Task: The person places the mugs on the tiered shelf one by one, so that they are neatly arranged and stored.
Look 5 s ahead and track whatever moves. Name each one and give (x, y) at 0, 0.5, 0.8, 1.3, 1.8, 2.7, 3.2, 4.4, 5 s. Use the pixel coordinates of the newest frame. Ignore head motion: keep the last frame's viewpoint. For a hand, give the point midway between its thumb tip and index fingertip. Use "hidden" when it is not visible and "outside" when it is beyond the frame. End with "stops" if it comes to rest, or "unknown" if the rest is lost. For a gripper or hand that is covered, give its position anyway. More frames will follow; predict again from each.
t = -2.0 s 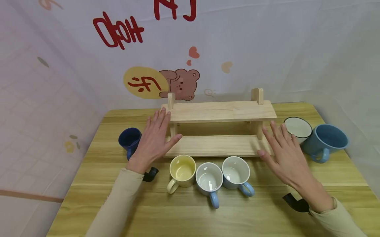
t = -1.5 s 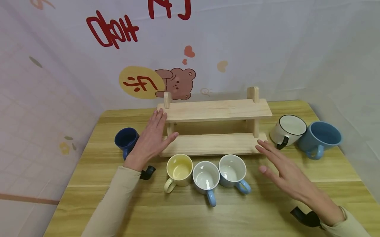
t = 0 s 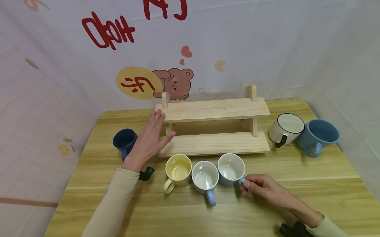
light blue mug with white interior: (232, 170) (242, 158) (247, 146) (252, 126) (255, 104) (247, 92) (245, 94) stops
right hand: (245, 189) (258, 178) (262, 169) (265, 148) (263, 122) (250, 104) (246, 103) (253, 114) (249, 139)

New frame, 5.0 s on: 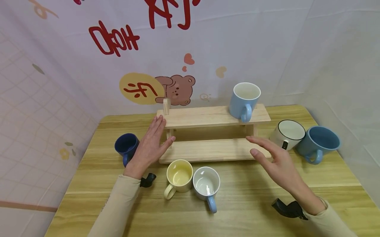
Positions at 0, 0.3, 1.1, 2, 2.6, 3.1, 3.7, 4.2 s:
light blue mug with white interior: (207, 183) (207, 183) (207, 183) (207, 183) (206, 183) (208, 183) (215, 177) (220, 162)
right hand: (250, 145) (242, 164) (227, 197) (216, 207) (210, 212) (217, 207) (230, 197) (235, 184)

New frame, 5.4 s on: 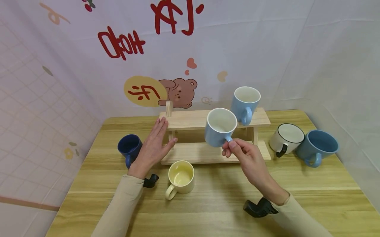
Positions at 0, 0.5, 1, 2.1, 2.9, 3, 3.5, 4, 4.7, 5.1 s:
light blue mug with white interior: (220, 127) (220, 117) (221, 110) (219, 105) stops
right hand: (227, 147) (223, 134) (221, 124) (218, 115) (219, 120) (221, 120) (226, 130) (238, 151) (246, 164) (246, 164)

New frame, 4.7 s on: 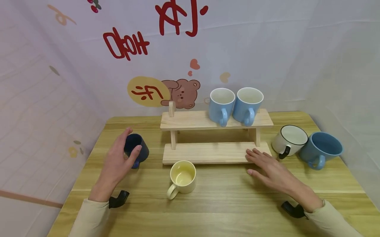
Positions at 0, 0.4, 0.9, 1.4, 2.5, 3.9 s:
dark navy mug: (137, 148) (137, 148) (137, 148) (137, 148) (134, 146) (157, 122)
left hand: (134, 138) (118, 147) (119, 157) (127, 160) (127, 159) (152, 140)

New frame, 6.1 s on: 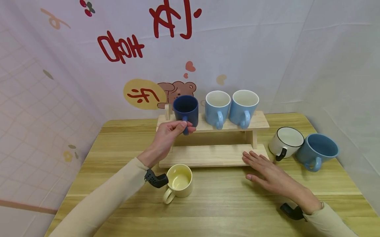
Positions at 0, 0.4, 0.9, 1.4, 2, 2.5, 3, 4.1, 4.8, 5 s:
left hand: (189, 124) (189, 121) (188, 121) (181, 128) (168, 151) (157, 164) (160, 178) (168, 196) stops

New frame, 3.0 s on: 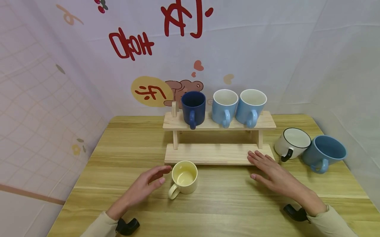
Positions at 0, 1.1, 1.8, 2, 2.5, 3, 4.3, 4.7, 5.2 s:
pale yellow mug: (185, 177) (185, 177) (185, 177) (185, 177) (185, 174) (182, 167) (181, 146) (183, 145) (185, 144)
left hand: (167, 174) (174, 192) (176, 195) (175, 194) (173, 190) (170, 184) (179, 163) (184, 162) (189, 161)

